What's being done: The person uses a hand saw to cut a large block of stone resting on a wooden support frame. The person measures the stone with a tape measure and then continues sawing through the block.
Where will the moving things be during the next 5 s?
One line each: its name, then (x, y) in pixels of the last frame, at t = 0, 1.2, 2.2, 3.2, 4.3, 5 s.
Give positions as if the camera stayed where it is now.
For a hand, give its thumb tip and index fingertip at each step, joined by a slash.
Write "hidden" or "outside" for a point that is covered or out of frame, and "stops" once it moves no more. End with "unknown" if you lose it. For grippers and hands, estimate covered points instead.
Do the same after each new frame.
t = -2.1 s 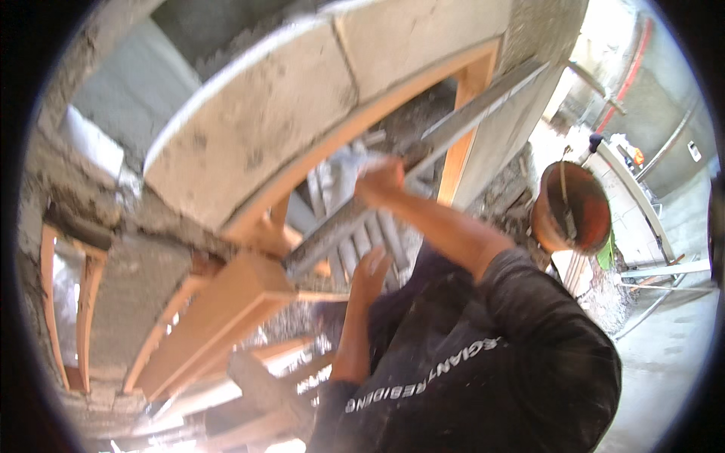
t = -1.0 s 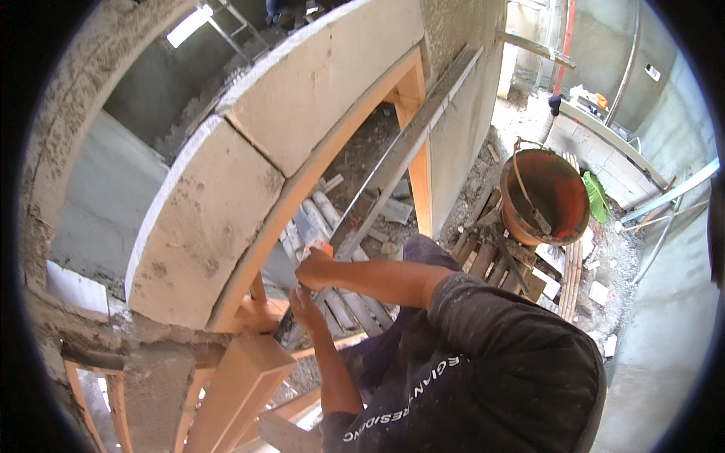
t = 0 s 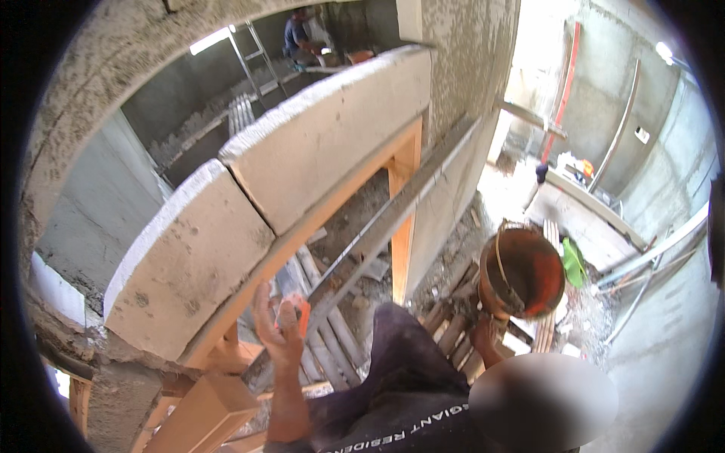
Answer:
hatchet with dark handle: hidden (384, 26) (382, 41) (395, 13) (412, 49) (411, 47)
left hand: (284, 305)/(264, 287) (267, 159)/(250, 136) (267, 162)/(251, 138) (262, 164)/(248, 138) (264, 166)/(250, 137) (259, 162)/(247, 134)
right hand: (474, 330)/(479, 319) (407, 44)/(426, 43) (401, 56)/(424, 50) (414, 33)/(434, 34) (417, 57)/(440, 53) (420, 53)/(445, 55)

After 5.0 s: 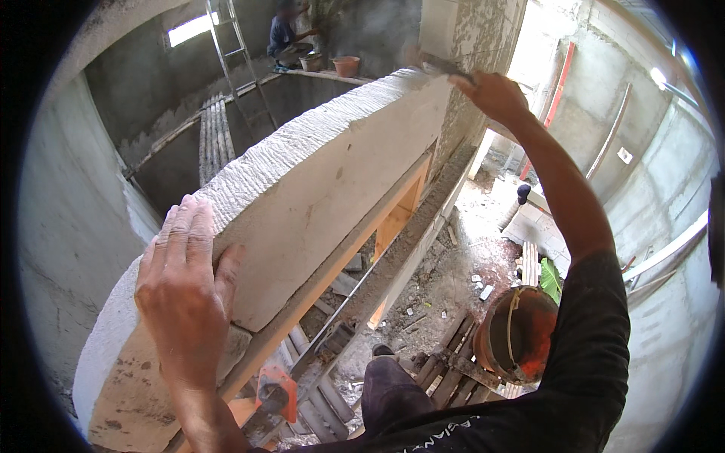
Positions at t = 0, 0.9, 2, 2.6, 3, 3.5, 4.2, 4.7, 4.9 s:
hand saw with orange handle: (275, 378) (275, 378) (281, 378) (311, 418) (484, 400) (545, 243) (520, 171) (490, 122) (530, 133)
hatchet with dark handle: (446, 68) (463, 331) (453, 382) (456, 386) (458, 389) stops
right hand: (451, 76)/(476, 81) (459, 352)/(468, 347) (450, 389)/(457, 380) (423, 380)/(422, 378) (465, 363)/(453, 364) (621, 385)/(633, 332) (563, 253)/(568, 180) (572, 180)/(560, 135) (614, 189)/(603, 157)

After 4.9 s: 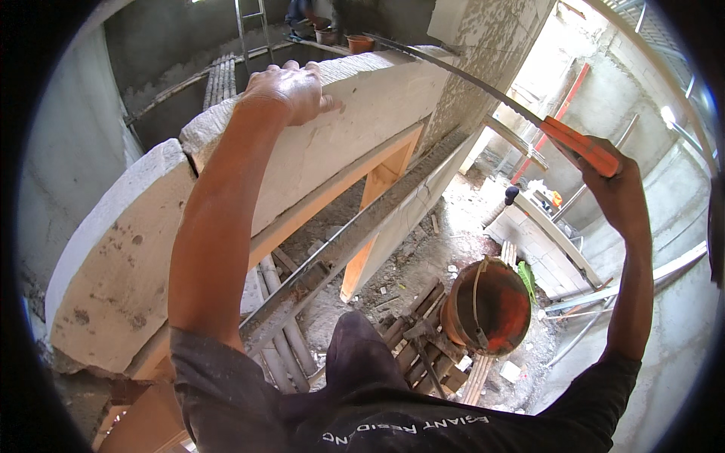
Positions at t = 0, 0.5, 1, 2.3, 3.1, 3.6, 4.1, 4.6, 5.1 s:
hand saw with orange handle: (507, 102) (477, 92) (439, 55) (496, 90) (448, 51) (510, 86) (488, 78) (441, 51) (458, 52)
right hand: (579, 157)/(570, 130) (544, 155)/(536, 128) (490, 81)/(473, 68) (555, 136)/(544, 116) (497, 77)/(480, 63) (579, 121)/(566, 105) (537, 122)/(537, 113) (495, 83)/(487, 80) (502, 88)/(499, 83)

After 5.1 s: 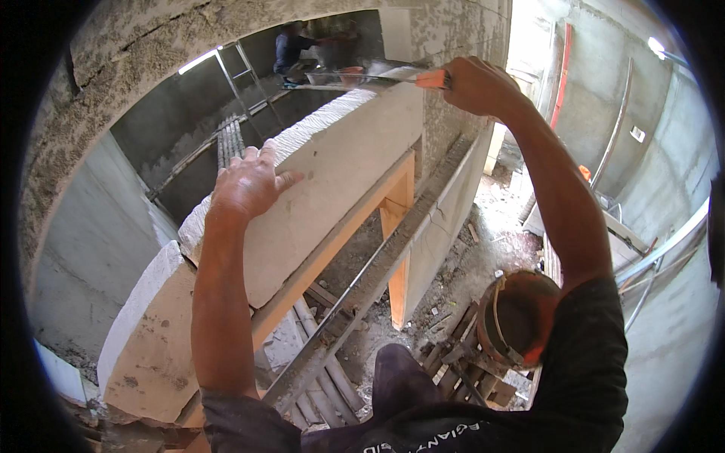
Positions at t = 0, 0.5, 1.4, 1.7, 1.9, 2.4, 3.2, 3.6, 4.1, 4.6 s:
hand saw with orange handle: (399, 75) (406, 85) (433, 104) (411, 86) (402, 91) (395, 87) (462, 115) (406, 91) stops
right hand: (457, 94)/(454, 89) (466, 113)/(457, 107) (493, 137)/(481, 128) (468, 119)/(462, 117) (456, 123)/(453, 120) (454, 116)/(442, 113) (524, 160)/(518, 146) (464, 127)/(460, 124) (462, 118)/(458, 111) (467, 120)/(463, 116)

